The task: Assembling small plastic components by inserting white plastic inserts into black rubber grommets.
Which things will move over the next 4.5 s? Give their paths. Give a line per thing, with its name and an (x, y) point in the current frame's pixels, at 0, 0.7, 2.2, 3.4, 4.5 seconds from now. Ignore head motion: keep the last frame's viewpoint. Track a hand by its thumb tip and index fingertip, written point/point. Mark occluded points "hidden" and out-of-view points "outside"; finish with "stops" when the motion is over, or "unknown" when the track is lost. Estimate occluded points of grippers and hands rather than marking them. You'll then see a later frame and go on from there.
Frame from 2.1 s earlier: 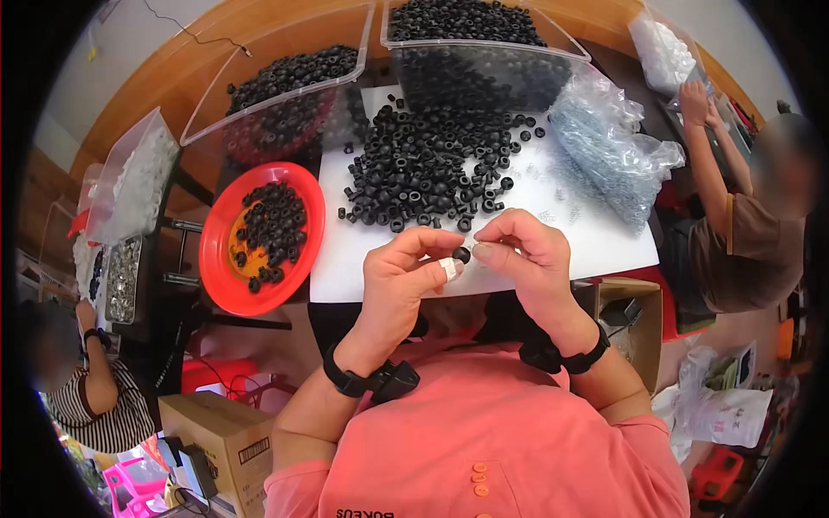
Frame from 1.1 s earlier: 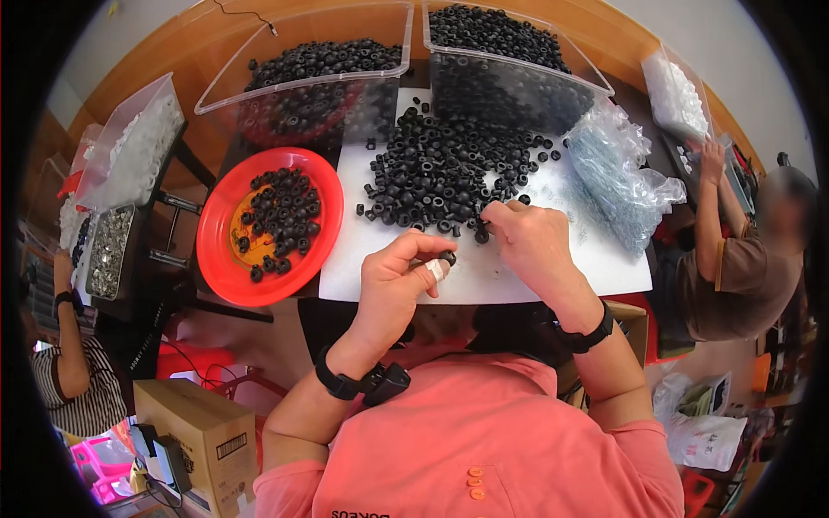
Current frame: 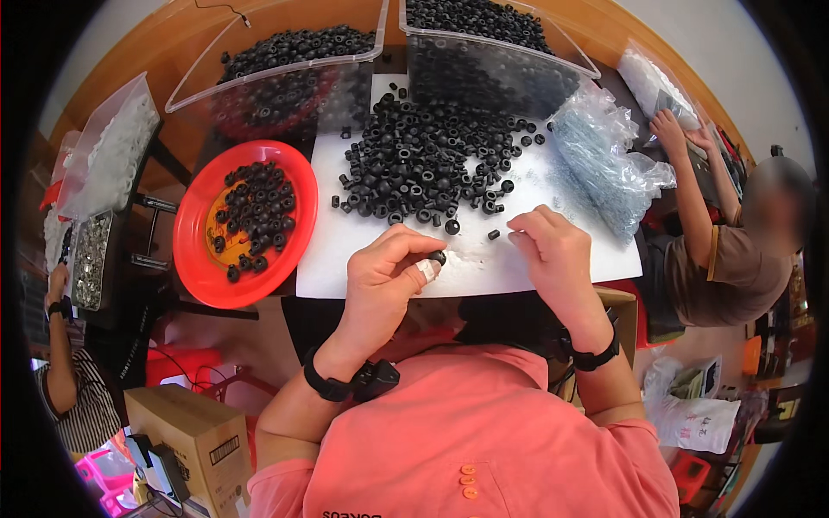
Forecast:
round black grommet: (438, 258) (435, 256) (452, 255) (458, 262) (451, 258)
small black cylindrical insert: (494, 234) hidden (464, 246) (467, 253) (458, 260)
left hand: (434, 268)/(446, 249) (431, 265)/(442, 247) (449, 257)/(453, 241) (453, 267)/(458, 254) (442, 257)/(449, 248)
right hand: (516, 238)/(520, 229) (500, 246)/(502, 239) (467, 252)/(468, 247) (474, 259)/(473, 249) (466, 272)/(465, 252)

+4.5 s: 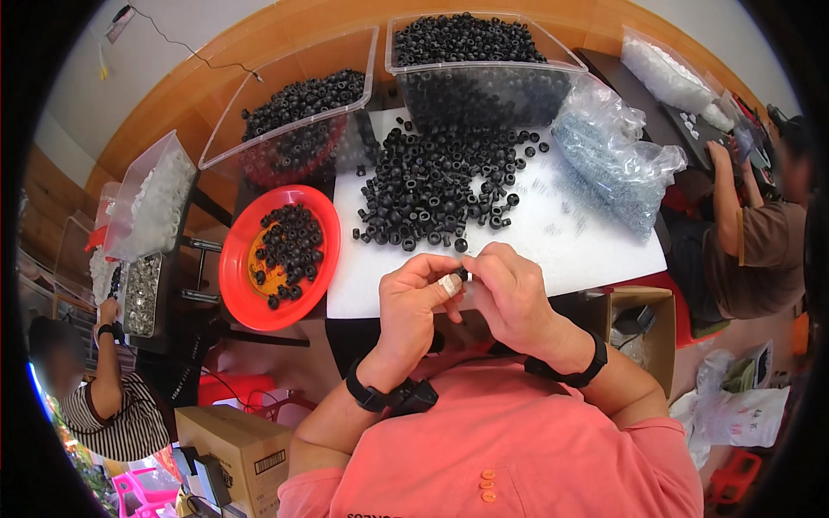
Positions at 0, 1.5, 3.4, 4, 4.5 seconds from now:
round black grommet: (461, 275) hidden (319, 262) hidden hidden
left hand: (454, 275)/(460, 265) (449, 298)/(465, 280) (323, 250)/(320, 229) (464, 248)/(469, 233) (454, 266)/(463, 252)
right hand: (477, 286)/(471, 268) (464, 290)/(475, 277) (557, 257)/(568, 256) (546, 239)/(549, 238) (541, 256)/(542, 254)

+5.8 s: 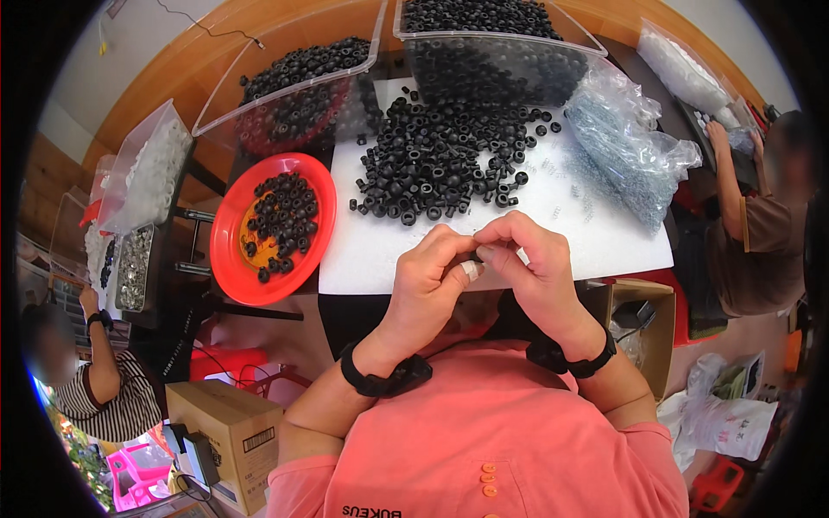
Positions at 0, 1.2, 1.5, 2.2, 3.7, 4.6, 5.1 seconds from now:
small black cylindrical insert: (512, 201) (512, 201) (513, 199) (518, 209) (481, 238) (469, 244) (470, 246)
left hand: (474, 266)/(481, 247) (466, 261)/(474, 244) (460, 258)/(470, 239) (465, 262)/(473, 243) (462, 256)/(467, 241) stops
right hand: (487, 249)/(486, 242) (528, 219)/(530, 210) (522, 208)/(525, 201) (531, 207)/(531, 197) (488, 244)/(495, 235) (477, 250)/(477, 248) (484, 248)/(479, 238)

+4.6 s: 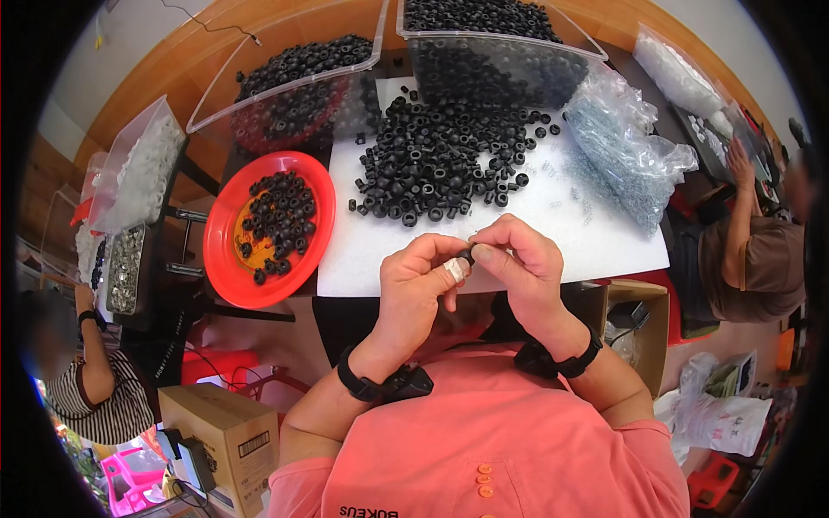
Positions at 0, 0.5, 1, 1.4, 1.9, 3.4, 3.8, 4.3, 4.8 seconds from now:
left hand: (463, 259)/(468, 248) (462, 260)/(465, 248) (456, 255)/(461, 245) (454, 256)/(460, 245) (456, 260)/(465, 258) (468, 261)/(474, 253) (479, 266)/(475, 257) (308, 221)/(298, 199) (529, 212)/(539, 205)
right hand: (479, 251)/(479, 249) (485, 250)/(481, 240) (478, 257)/(477, 245) (467, 272)/(477, 260) (459, 265)/(479, 259) (492, 250)/(499, 252) (494, 252)/(497, 254) (505, 288)/(514, 281) (578, 240)/(580, 235)

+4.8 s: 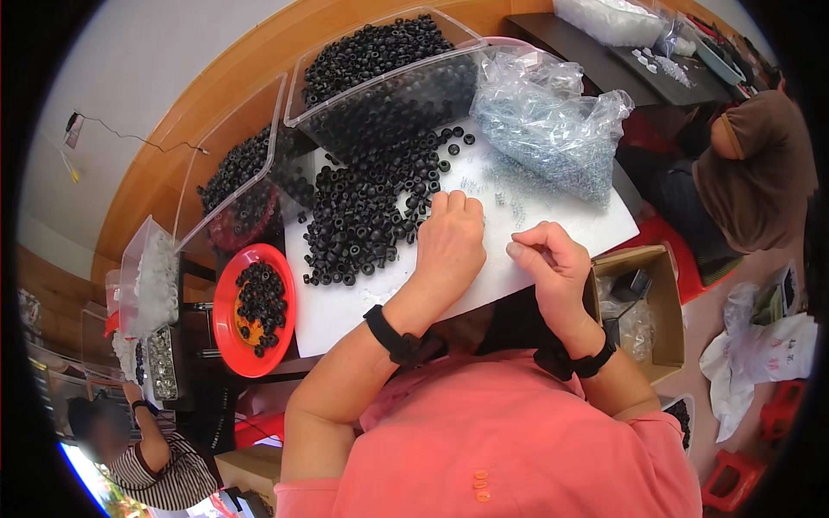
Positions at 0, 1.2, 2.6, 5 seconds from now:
round black grommet: hidden hidden (391, 289) (435, 285)
left hand: (467, 231)/(473, 222) (456, 200)/(456, 161) (391, 304)/(387, 291) (430, 295)/(428, 279)
right hand: (515, 246)/(517, 240) (470, 258)/(474, 249) (471, 264)/(476, 259) unknown

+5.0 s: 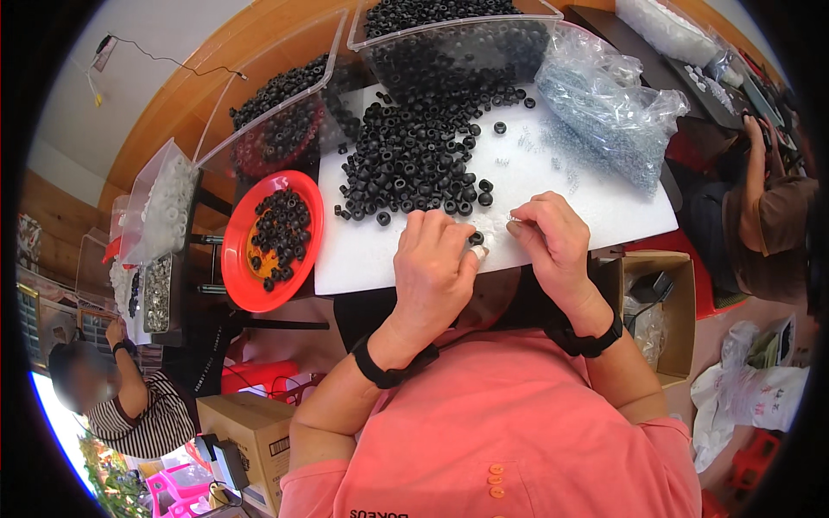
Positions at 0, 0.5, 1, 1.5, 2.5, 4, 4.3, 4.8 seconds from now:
round black grommet: (477, 238) (487, 234) (497, 230) (501, 237) (393, 260) (471, 239) stops
left hand: (469, 248)/(472, 230) (482, 240)/(497, 214) (483, 239)/(492, 223) (493, 243)/(502, 233) (386, 262)/(392, 249) (463, 243)/(478, 223) (464, 246)/(478, 229) (468, 248)/(480, 231)

